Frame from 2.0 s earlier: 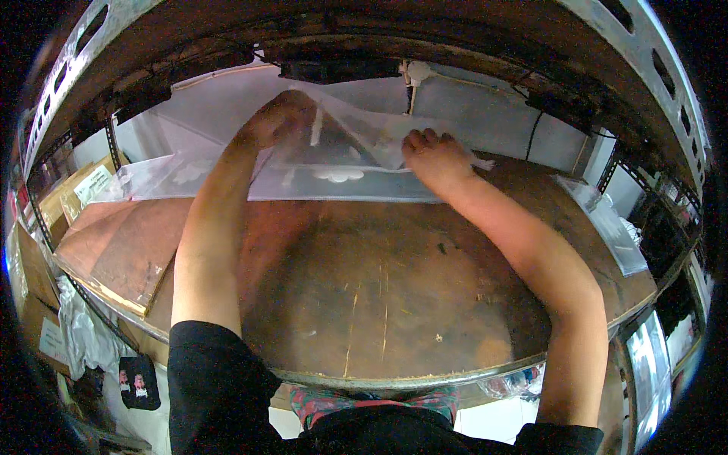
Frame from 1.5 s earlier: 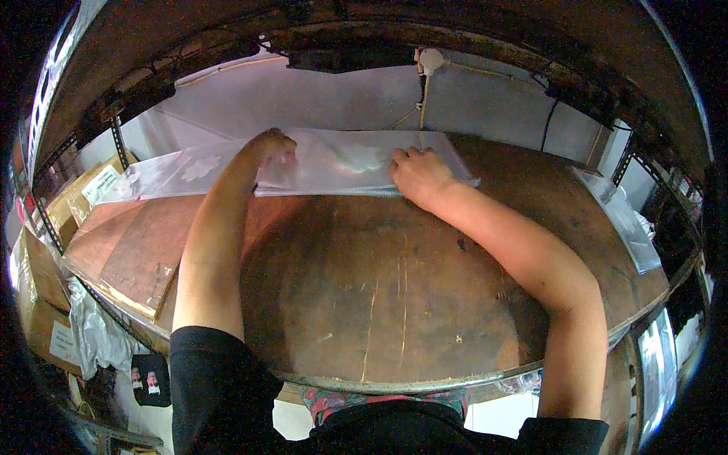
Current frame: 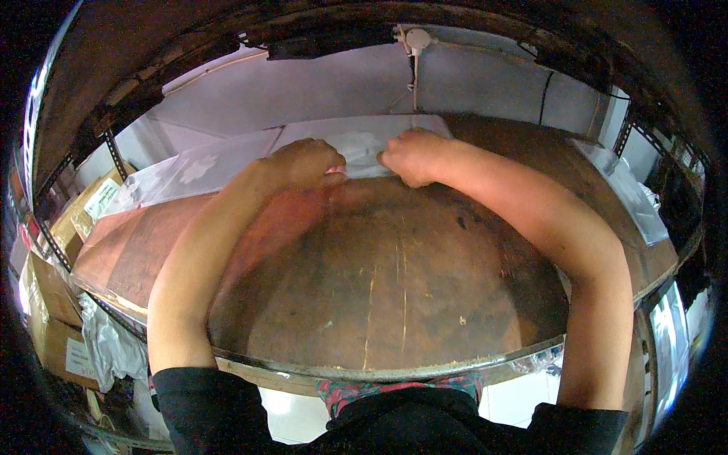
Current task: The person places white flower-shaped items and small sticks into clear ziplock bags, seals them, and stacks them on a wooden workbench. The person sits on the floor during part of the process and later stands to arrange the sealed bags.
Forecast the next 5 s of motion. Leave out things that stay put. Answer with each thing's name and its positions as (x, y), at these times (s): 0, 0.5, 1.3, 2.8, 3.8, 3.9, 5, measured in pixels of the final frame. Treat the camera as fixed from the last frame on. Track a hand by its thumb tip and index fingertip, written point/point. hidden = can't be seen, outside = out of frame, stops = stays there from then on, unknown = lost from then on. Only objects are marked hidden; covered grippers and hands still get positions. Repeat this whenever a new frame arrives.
thick stack of clear flower-print bags: (357, 150) (363, 146) (424, 175) (433, 229) stops
stack of clear flower-print bags: (198, 169) (198, 169) (198, 169) (198, 169) (196, 172) (196, 172) (172, 183)
left hand: (338, 180)/(334, 173) (332, 179)/(332, 171) (365, 195)/(367, 181) (154, 249)/(150, 227) (191, 202)/(191, 195) (190, 201)/(191, 193) (152, 184)/(151, 176)
right hand: (410, 170)/(398, 164) (395, 171)/(393, 171) (460, 196)/(449, 181) (312, 245)/(302, 198) (211, 194)/(211, 188) (212, 192)/(211, 186) (198, 177)/(200, 172)

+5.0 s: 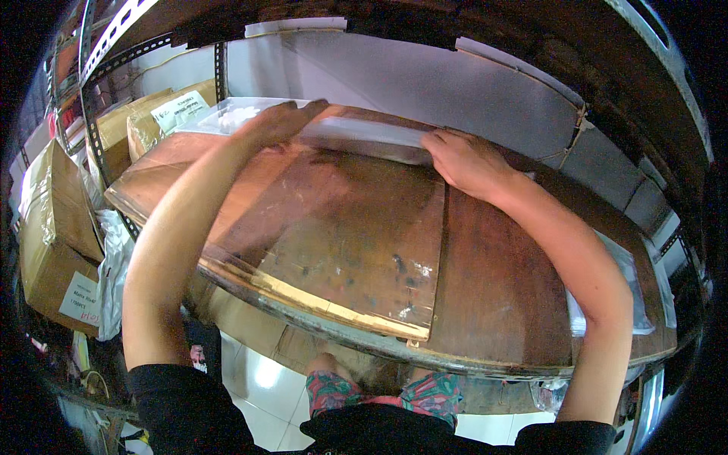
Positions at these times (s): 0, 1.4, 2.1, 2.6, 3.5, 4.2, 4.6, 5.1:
stack of clear flower-print bags: (366, 136) (335, 79) (253, 105) (261, 120) (254, 116) (253, 121) (248, 124) (258, 129)
stack of clear flower-print bags: (233, 116) (233, 116) (233, 116) (233, 116) (239, 120) (242, 122) (235, 119) (247, 126)
left hand: (328, 123)/(320, 112) (267, 69)/(289, 60) (216, 102)/(225, 97) (221, 122)/(226, 120) (233, 149)/(238, 138) (238, 141)/(235, 139) (234, 128)/(233, 127) (182, 160)/(192, 143)
right hand: (443, 155)/(438, 150) (412, 130)/(400, 114) (271, 115)/(271, 112) (265, 140)/(265, 134) (268, 141)/(271, 138) (276, 139)/(275, 137) (260, 125)/(255, 112) (292, 101)/(296, 100)

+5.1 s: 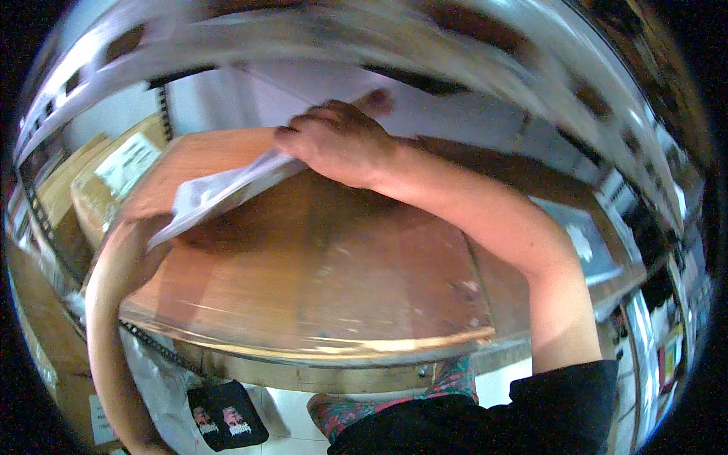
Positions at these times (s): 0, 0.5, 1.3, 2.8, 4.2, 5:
thick stack of clear flower-print bags: (580, 241) (580, 241) (580, 241) (580, 241) (561, 244) (556, 239)
stack of clear flower-print bags: (245, 184) (439, 318) (453, 304) (576, 243) hidden hidden
stack of clear flower-print bags: (245, 189) (438, 323) (459, 310) (564, 243) hidden hidden
left hand: (163, 245)/(166, 218) (331, 435)/(324, 405) (268, 389)/(266, 361) (551, 229)/(543, 236) (531, 234)/(529, 203) (541, 226)/(520, 205)
right hand: (290, 149)/(289, 146) (495, 326)/(496, 317) (545, 295)/(541, 288) (602, 253)/(600, 246) (597, 239)/(597, 247) (619, 257)/(617, 244)

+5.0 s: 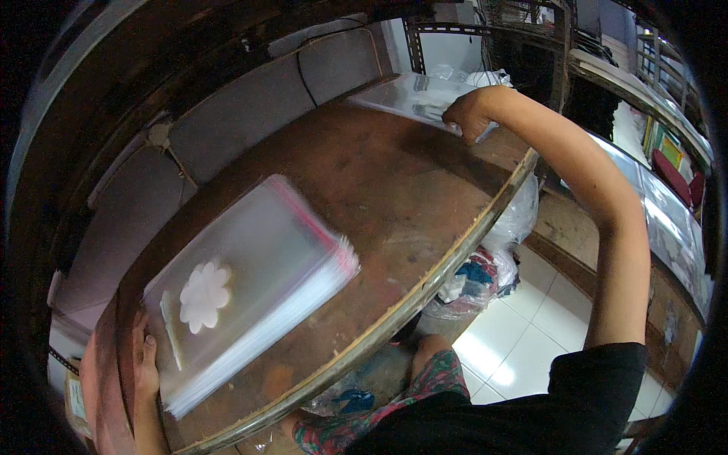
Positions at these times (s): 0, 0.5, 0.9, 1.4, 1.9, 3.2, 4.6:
thin stack of clear flower-print bags: (419, 102) (423, 105) (423, 102) (415, 101) (428, 99) (422, 251) (181, 276)
right hand: (469, 148)/(453, 127) (466, 142)/(461, 129) (464, 134)/(455, 119) (464, 132)/(451, 119) (448, 105)/(424, 90) (463, 122)/(469, 102) (295, 179)/(311, 117)

